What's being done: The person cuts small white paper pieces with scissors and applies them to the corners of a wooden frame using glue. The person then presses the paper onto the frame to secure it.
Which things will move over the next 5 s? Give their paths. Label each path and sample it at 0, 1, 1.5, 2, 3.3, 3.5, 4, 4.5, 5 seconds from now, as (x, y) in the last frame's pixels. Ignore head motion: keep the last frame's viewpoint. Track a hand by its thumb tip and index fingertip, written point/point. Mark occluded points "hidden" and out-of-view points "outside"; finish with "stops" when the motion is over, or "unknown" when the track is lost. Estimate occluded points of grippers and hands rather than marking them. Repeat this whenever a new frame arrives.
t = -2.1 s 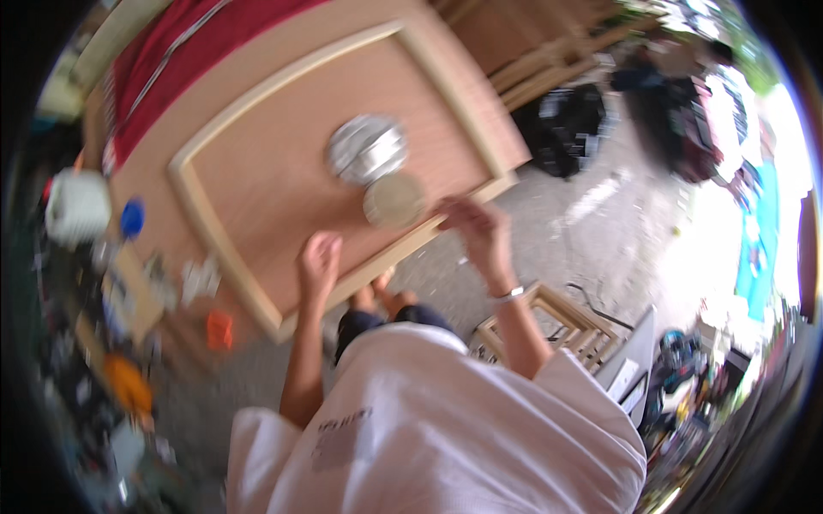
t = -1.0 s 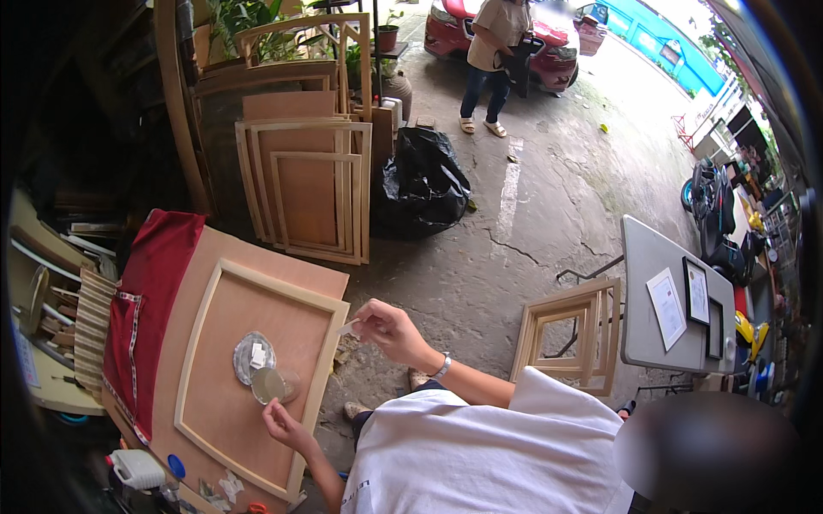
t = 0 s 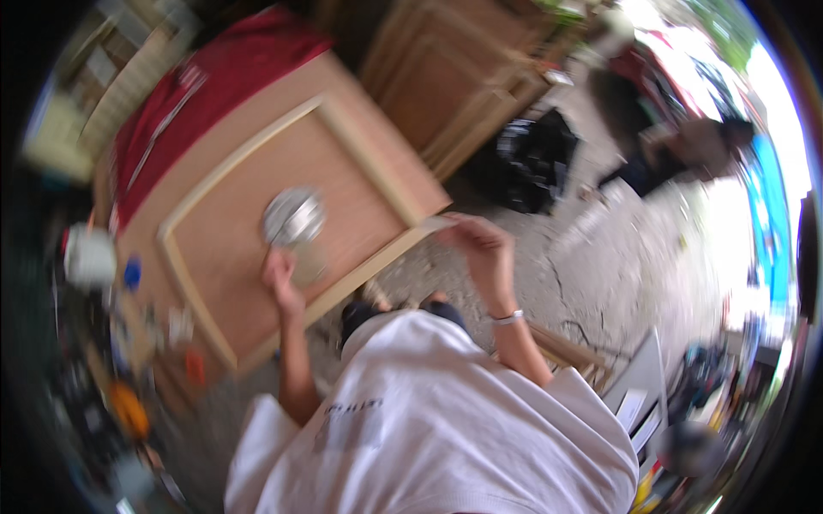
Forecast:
round plastic tub of beige paste: (304, 261) (312, 266) (314, 260) (322, 231) (323, 216) (323, 219) (322, 219) (327, 215) (337, 207)
small white card piece: (437, 224) (336, 245) (298, 254) (303, 238) (311, 196) (299, 230) (316, 220) (318, 199) (330, 194)
left hand: (271, 262)/(281, 263) (337, 269)/(293, 254) (334, 271)/(286, 252) (348, 252)/(291, 215) (346, 239)/(287, 202) (349, 244)/(290, 204) (350, 244)/(293, 201) (348, 234)/(294, 200) (363, 229)/(308, 192)
right hand: (447, 236)/(444, 223) (319, 267)/(318, 263) (305, 248)/(300, 243) (321, 240)/(316, 237) (322, 199)/(317, 193) (323, 233)/(317, 228) (329, 229)/(327, 227) (328, 195)/(327, 186) (343, 195)/(344, 189)

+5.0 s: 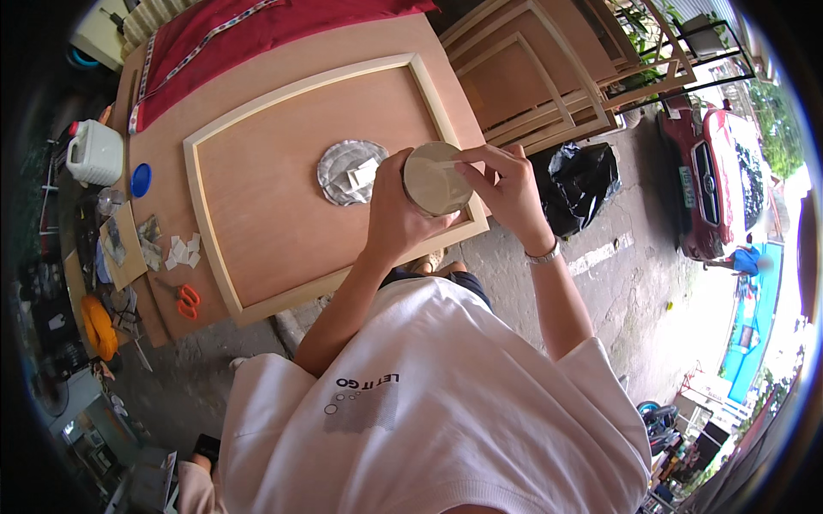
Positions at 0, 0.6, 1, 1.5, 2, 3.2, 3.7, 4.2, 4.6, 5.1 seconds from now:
round plastic tub of beige paste: (437, 179) (444, 184) (447, 189) (443, 187) (417, 175) hidden hidden hidden hidden hidden
small white card piece: (444, 164) (457, 172) (467, 173) (496, 179) (509, 222) (486, 228) (472, 227) (489, 237) stops
large light wooden frame: (329, 182) (329, 182) (329, 182) (329, 182) (329, 182) (381, 251) stops
left hand: (453, 210)/(415, 151) (459, 215)/(423, 159) (459, 216)/(426, 164) (461, 209)/(424, 169) (432, 212)/(387, 197) (426, 247)/(427, 244) stops
right hand: (459, 172)/(461, 166) (471, 176)/(469, 168) (480, 175)/(477, 172) (504, 189)/(496, 178) (513, 226)/(507, 216) (499, 233)/(490, 229) (487, 235)/(475, 230) (501, 245)/(491, 240) stops

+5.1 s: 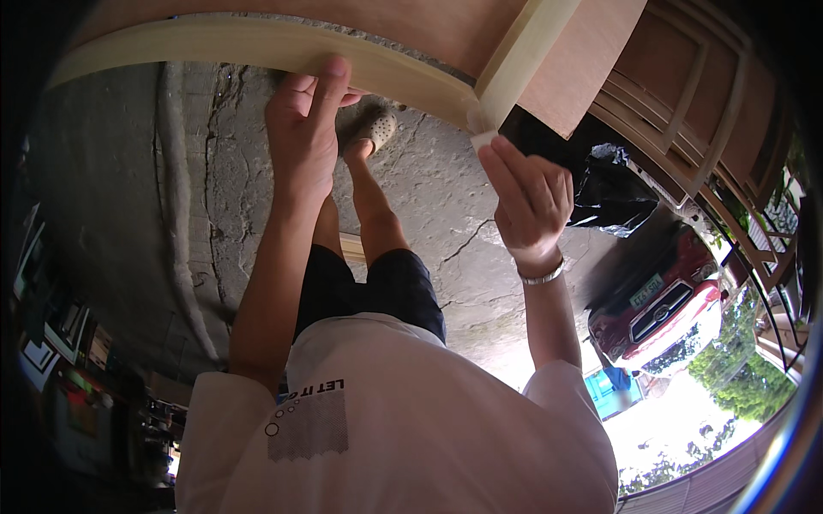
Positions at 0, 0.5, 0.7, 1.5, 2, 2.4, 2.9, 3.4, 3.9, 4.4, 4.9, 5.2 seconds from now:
small white card piece: (484, 140) (484, 123) (480, 108) (492, 116) (481, 114) (471, 110) (484, 106) (509, 122) (489, 156) (510, 225) (533, 232) (456, 228)
large light wooden frame: (311, 44) (314, 44) (316, 43) (315, 42) (314, 40) (314, 41) (316, 40) (318, 42) (316, 42) outside stops
left hand: (338, 63)/(353, 60) (339, 64)/(354, 61) (340, 63)/(355, 60) (339, 60)/(354, 56) (344, 64)/(357, 62) (345, 63)/(357, 61) (344, 64)/(357, 62) (343, 63)/(358, 63) (342, 62)/(356, 67) (369, 137)/(375, 71) (206, 98)/(200, 33) unknown
right hand: (496, 177)/(486, 149) (500, 162)/(486, 132) (506, 149)/(489, 115) (509, 151)/(496, 125) (501, 155)/(482, 126) (489, 155)/(473, 121) (506, 145)/(490, 113) (517, 156)/(505, 130) (506, 188)/(490, 165) (514, 237)/(514, 226) (536, 245)/(539, 235) (458, 242)/(460, 233)

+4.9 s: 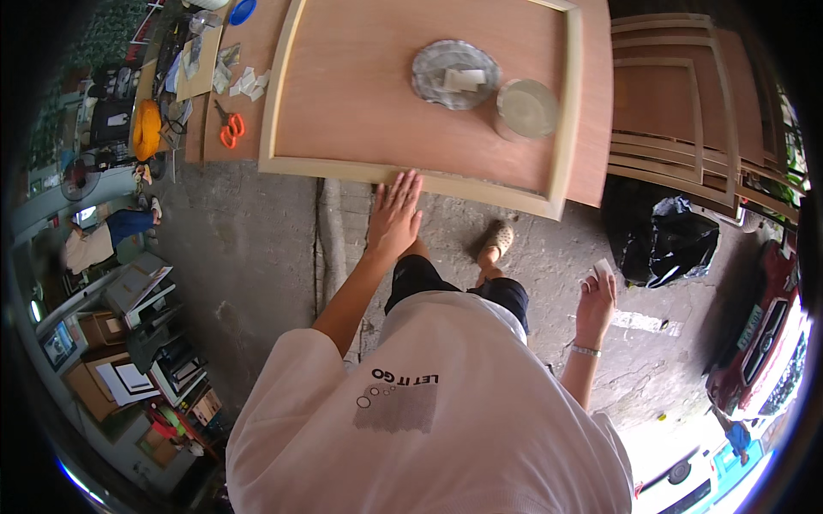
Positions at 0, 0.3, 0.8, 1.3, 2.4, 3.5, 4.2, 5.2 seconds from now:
small white card piece: (602, 269) (559, 277) (503, 280) (485, 302) (492, 229) (545, 118) hidden (566, 159)
large light wooden frame: (422, 90) (422, 90) (422, 90) (421, 128) (409, 107) (427, 92) stops
right hand: (605, 275)/(606, 270) (561, 284)/(562, 280) (505, 285)/(506, 284) (487, 310)/(488, 302) (486, 241)/(498, 233) (548, 125)/(552, 126) (548, 130)/(550, 135) (569, 169)/(564, 163)

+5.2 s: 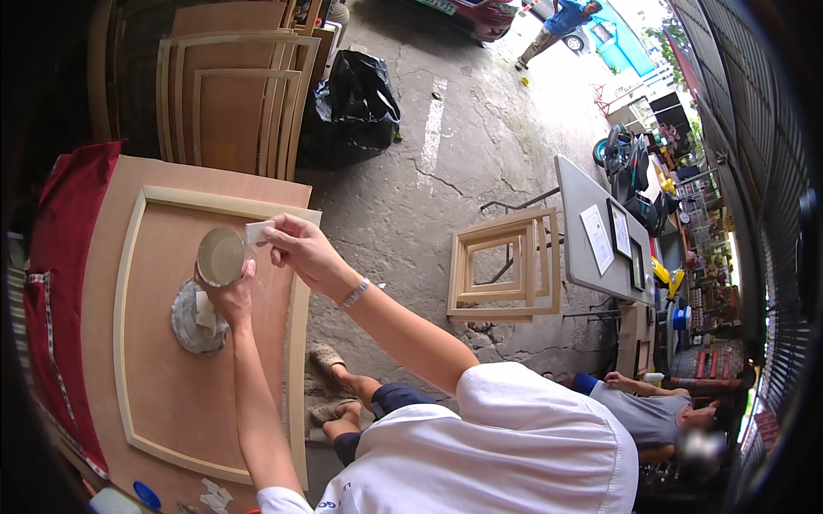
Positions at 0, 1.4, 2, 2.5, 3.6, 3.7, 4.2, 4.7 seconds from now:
round plastic tub of beige paste: (221, 257) (223, 397) stops
small white card piece: (259, 233) (316, 474) (305, 470) (216, 446) (201, 430) (199, 429) (206, 432) (244, 448)
large light wooden frame: (212, 328) (254, 409) (258, 424) stops
left hand: (248, 266)/(202, 258) (259, 468)/(227, 472) (239, 460)/(214, 464) stops
right hand: (266, 230)/(262, 233) (327, 474)/(312, 472) (321, 467)/(304, 472) (229, 445)/(221, 448) (204, 427)/(200, 427) (205, 429)/(201, 428) (216, 430)/(208, 429) (257, 452)/(254, 450)

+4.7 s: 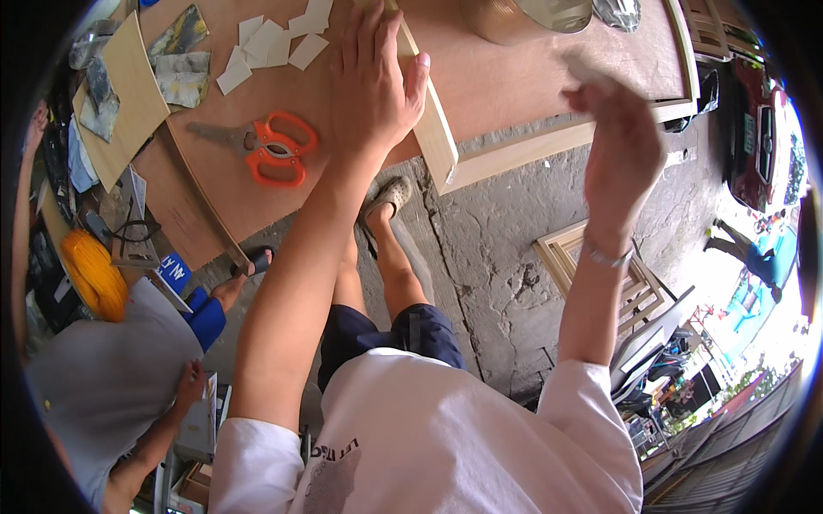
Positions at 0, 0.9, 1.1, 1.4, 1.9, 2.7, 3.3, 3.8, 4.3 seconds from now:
small white card piece: (575, 64) (480, 191) (472, 176) (467, 166) (465, 184) (448, 195) (444, 206) (448, 197) (465, 169)
right hand: (586, 92)/(582, 84) (491, 210)/(489, 194) (486, 203)/(484, 178) (470, 196)/(465, 167) (466, 217)/(463, 191) (457, 224)/(447, 198) (458, 230)/(448, 204) (458, 230)/(449, 202) (469, 202)/(462, 175)

